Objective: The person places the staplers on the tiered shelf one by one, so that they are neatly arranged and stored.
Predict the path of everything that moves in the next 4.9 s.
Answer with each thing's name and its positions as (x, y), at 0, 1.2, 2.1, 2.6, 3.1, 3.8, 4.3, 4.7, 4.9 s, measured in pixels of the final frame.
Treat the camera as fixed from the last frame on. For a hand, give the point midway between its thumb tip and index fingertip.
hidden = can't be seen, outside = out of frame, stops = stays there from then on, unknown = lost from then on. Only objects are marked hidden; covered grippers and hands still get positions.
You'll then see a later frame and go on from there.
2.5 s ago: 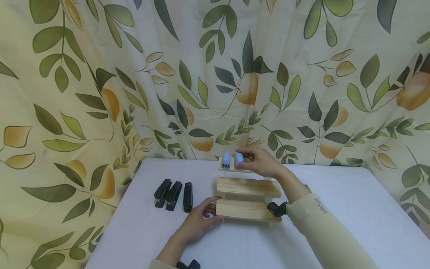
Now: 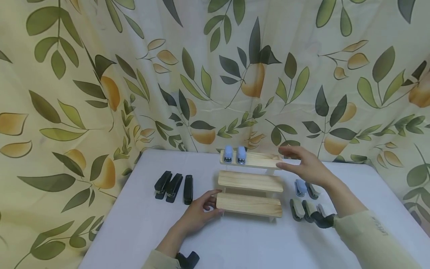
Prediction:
right hand: (285, 156) (304, 168) (307, 179) (307, 182) (305, 185) stops

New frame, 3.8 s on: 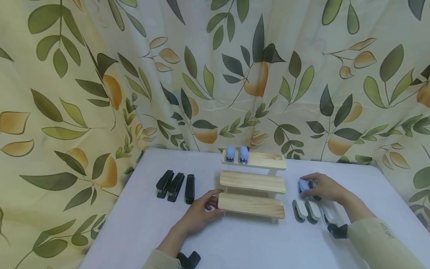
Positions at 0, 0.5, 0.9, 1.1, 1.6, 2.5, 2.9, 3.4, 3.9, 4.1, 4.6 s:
small light blue stapler: (304, 187) (304, 187) (304, 187) (304, 187) (304, 185) (305, 182) (303, 180) (301, 177) (299, 174) (299, 171) (301, 166)
right hand: (307, 186) (307, 186) (307, 186) (306, 186) (306, 185) (307, 182) (306, 180) (304, 177) (302, 173) (301, 171) (303, 165)

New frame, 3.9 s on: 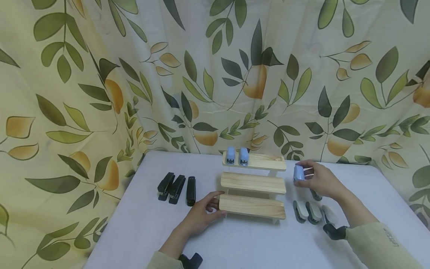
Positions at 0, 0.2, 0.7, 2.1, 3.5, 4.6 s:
small light blue stapler: (298, 174) (298, 172) (300, 167) (293, 158) (276, 155) (264, 156)
right hand: (302, 174) (301, 172) (302, 166) (297, 159) (279, 156) (267, 157)

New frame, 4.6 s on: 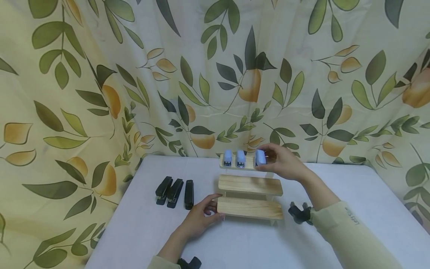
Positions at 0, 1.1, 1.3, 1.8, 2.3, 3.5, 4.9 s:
right hand: (263, 159) (259, 157) (259, 157) (258, 158) (258, 157) (258, 157) (272, 160)

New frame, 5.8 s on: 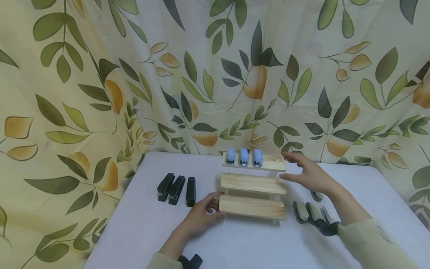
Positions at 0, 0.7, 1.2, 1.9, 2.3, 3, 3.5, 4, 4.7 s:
right hand: (288, 164) (299, 170) (305, 175) (314, 181) (317, 183) (320, 186) stops

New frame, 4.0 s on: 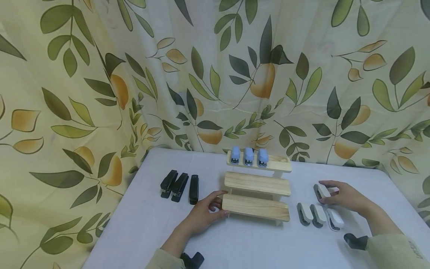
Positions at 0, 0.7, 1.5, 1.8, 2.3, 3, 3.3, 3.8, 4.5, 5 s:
small white and grey stapler: (322, 193) (321, 192) (321, 191) (321, 190) (319, 185) (312, 179) (309, 177) (305, 173) (304, 166) (302, 162)
right hand: (326, 190) (326, 190) (325, 190) (325, 189) (323, 184) (315, 179) (312, 176) (309, 172) (308, 165) (305, 162)

